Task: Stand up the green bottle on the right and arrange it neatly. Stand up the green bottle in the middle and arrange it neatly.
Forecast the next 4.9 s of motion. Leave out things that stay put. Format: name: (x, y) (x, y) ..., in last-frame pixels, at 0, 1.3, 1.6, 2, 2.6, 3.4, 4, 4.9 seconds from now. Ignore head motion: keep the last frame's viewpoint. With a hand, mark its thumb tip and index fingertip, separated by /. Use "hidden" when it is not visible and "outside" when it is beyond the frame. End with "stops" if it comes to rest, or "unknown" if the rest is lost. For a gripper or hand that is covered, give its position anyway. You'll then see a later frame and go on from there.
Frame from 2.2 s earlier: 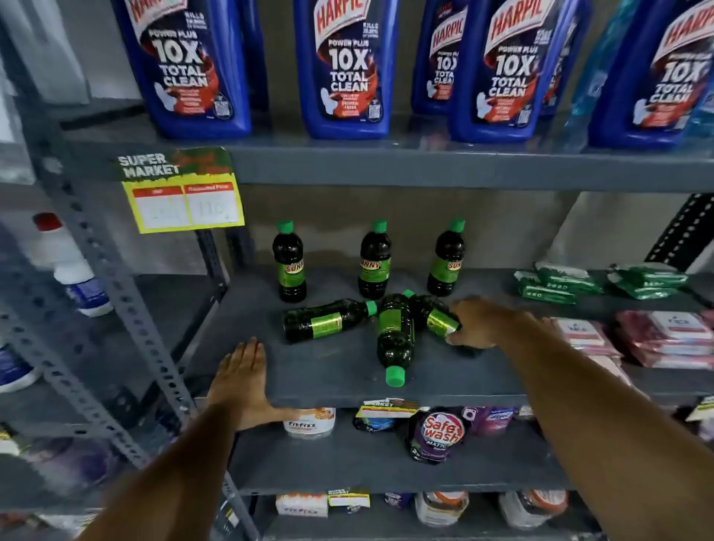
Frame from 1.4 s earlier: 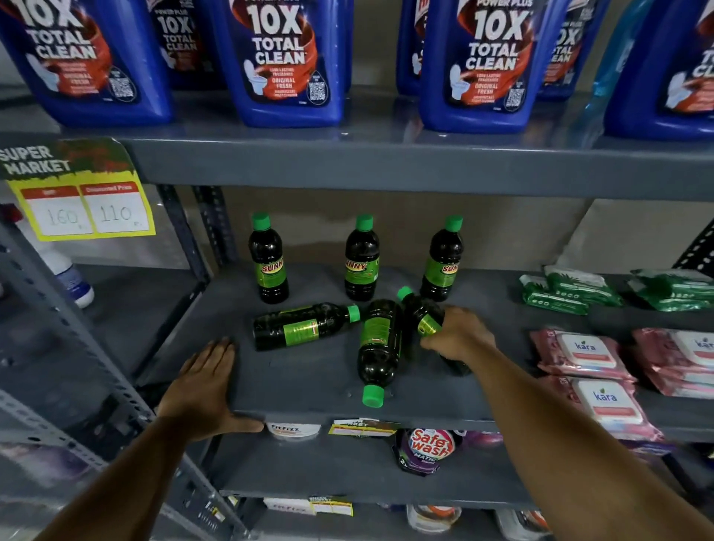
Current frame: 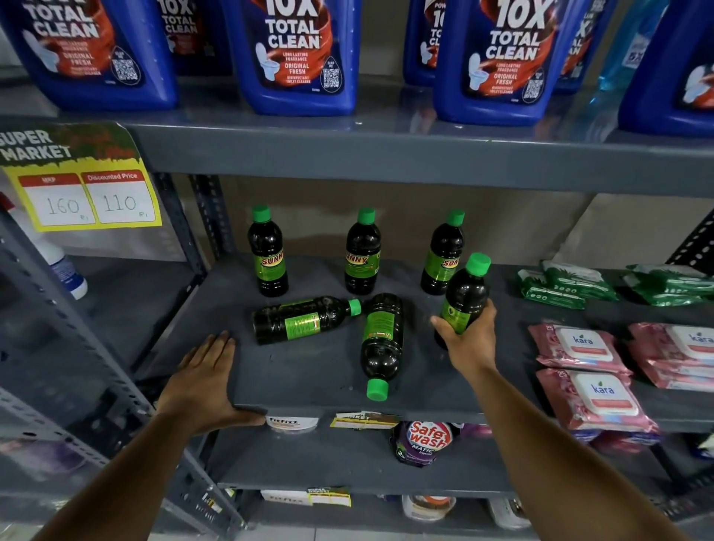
dark bottle with green cap and label: (382, 340) (382, 340) (382, 340) (382, 340) (382, 340) (380, 341) (376, 339) (377, 298)
left hand: (269, 412)/(229, 330) (268, 413)/(228, 331) (267, 413)/(228, 331) (268, 413)/(229, 332) (268, 413)/(229, 331) (255, 416)/(232, 335) stops
right hand: (435, 321)/(472, 297) (432, 336)/(463, 317) (434, 338)/(468, 311) (433, 341)/(458, 313) (436, 341)/(465, 320) (373, 323)/(393, 323) (394, 370)/(363, 328) (361, 310)/(377, 280)

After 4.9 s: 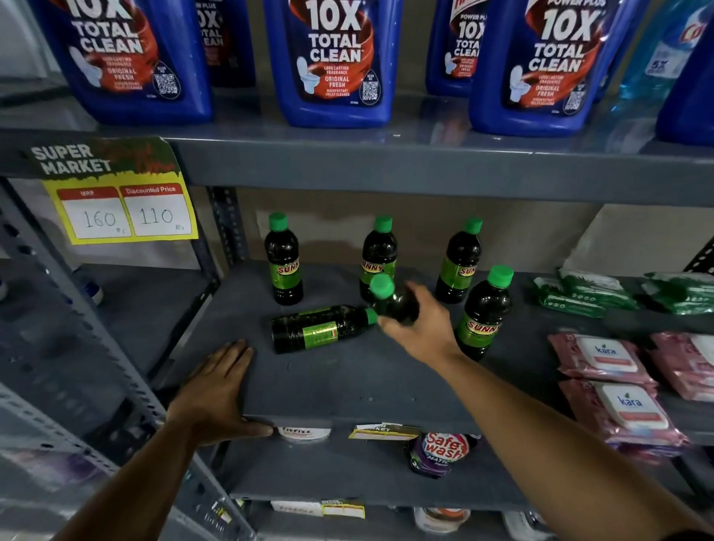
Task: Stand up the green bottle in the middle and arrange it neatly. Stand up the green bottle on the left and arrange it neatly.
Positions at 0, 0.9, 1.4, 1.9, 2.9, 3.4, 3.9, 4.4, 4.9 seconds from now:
dark bottle with green cap and label: (320, 328) (320, 328) (320, 328) (320, 328) (272, 302) (277, 308) (274, 313) (275, 314) (269, 347)
left hand: (274, 424)/(247, 339) (273, 427)/(249, 343) (273, 426)/(249, 341) (265, 426)/(235, 335) stops
right hand: (380, 320)/(396, 289) (378, 326)/(406, 297) (377, 340)/(399, 308) (300, 353)/(329, 341) (256, 318)/(296, 284) (276, 344)/(283, 301) (265, 353)/(285, 308) (273, 354)/(285, 316) (265, 390)/(282, 345)

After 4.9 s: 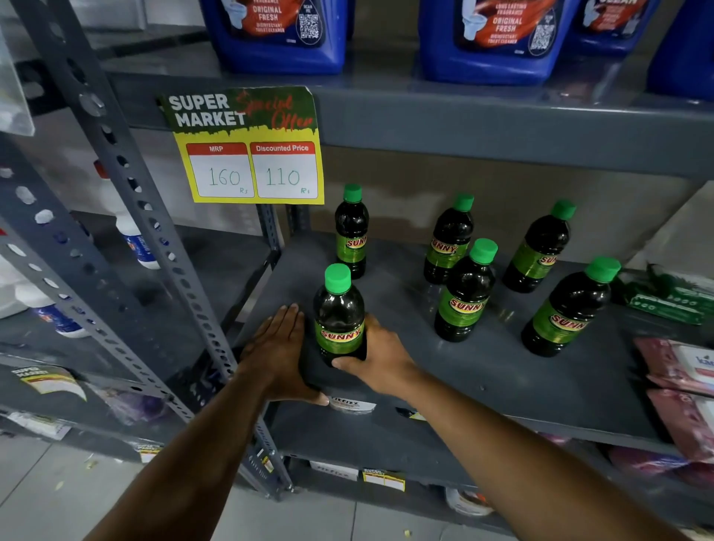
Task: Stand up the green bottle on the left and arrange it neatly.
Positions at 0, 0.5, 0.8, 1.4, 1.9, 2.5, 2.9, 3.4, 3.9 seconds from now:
dark bottle with green cap and label: (567, 311) (567, 311) (567, 311) (567, 311) (567, 311) (567, 311) (564, 310) (566, 331) (574, 356)
dark bottle with green cap and label: (464, 294) (464, 294) (463, 295) (455, 328) (454, 347) (450, 344) stops
right hand: (334, 361)/(349, 319) (350, 360)/(384, 311) (449, 325)/(489, 292) (439, 371)/(452, 331) (436, 395)/(447, 351) (432, 394)/(447, 344) (535, 337)/(578, 306) (539, 360)/(566, 333) (544, 391)/(569, 357)

